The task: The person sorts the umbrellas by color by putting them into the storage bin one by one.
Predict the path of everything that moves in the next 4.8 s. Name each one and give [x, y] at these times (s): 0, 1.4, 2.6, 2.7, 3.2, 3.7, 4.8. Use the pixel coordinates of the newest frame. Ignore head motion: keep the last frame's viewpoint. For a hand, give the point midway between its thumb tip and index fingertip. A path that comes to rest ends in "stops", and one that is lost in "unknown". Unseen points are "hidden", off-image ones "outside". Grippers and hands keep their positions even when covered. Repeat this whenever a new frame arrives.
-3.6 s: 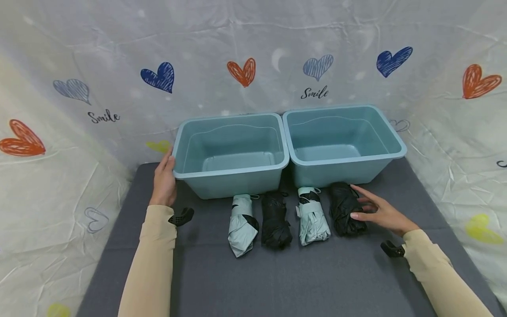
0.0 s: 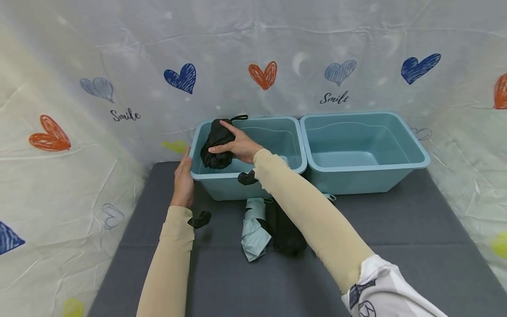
black folded umbrella: [219, 145] [216, 160] [223, 165] stops
right hand: [202, 135] [198, 156] [201, 142] [203, 140] [238, 154] [297, 191] [303, 213]

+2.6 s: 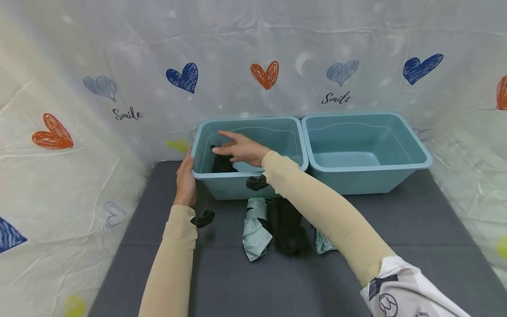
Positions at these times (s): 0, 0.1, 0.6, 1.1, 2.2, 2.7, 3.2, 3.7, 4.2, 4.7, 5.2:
light blue folded umbrella: [323, 238] [323, 238] [323, 238] [323, 238] [329, 223] [327, 224] [326, 224] [327, 223] [338, 227] [352, 198] [347, 139]
right hand: [203, 141] [205, 140] [240, 153] [298, 191] [304, 213] [301, 210] [298, 204] [304, 211] [316, 214] [331, 183] [323, 129]

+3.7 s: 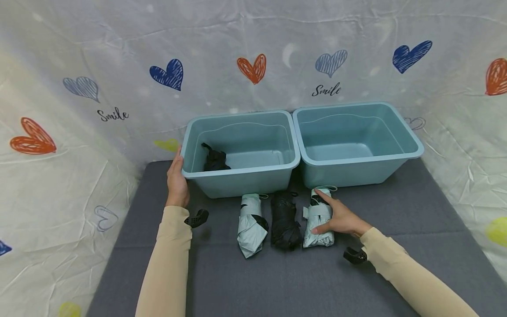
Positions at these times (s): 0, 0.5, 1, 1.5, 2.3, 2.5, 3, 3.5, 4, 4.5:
light blue folded umbrella: [319, 218] [330, 222] [341, 193] [336, 132] [315, 141] [314, 143] [315, 144] [312, 148] [311, 149] [309, 151]
right hand: [298, 206] [309, 209] [322, 178] [314, 123] [293, 136] [292, 138] [294, 142] [291, 145] [291, 145] [288, 139]

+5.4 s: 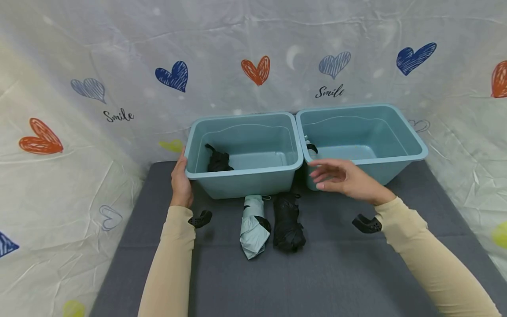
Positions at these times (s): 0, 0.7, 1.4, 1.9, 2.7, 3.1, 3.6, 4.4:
black folded umbrella: [288, 224] [288, 224] [284, 226] [282, 222] [240, 161] [231, 146] [228, 146] [233, 150]
right hand: [295, 174] [272, 211] [262, 218] [262, 215] [219, 152] [209, 136] [206, 140] [209, 152]

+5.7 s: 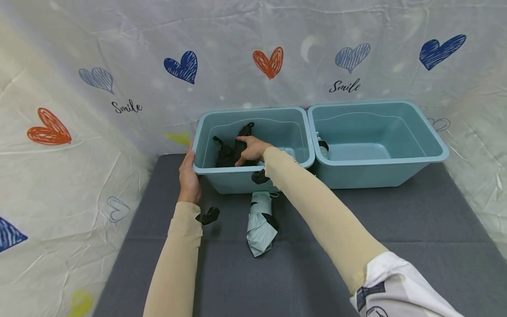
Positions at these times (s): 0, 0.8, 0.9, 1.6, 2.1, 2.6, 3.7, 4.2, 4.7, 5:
light blue folded umbrella: [261, 225] [261, 225] [261, 225] [261, 225] [261, 225] [260, 224] [269, 222] [300, 208] [346, 166] [362, 142]

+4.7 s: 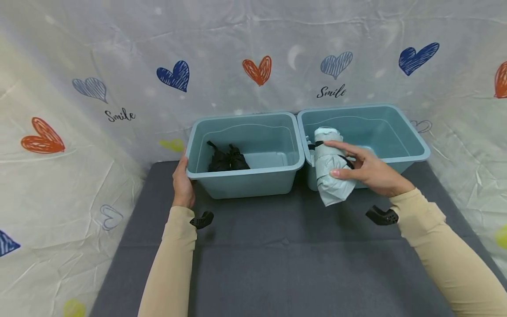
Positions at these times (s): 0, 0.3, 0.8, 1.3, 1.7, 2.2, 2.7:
light blue folded umbrella: [333, 166] [348, 144] [343, 137] [335, 145] [333, 148] [326, 150] [327, 152]
right hand: [310, 157] [326, 135] [322, 129] [313, 142] [313, 149] [312, 149] [312, 145]

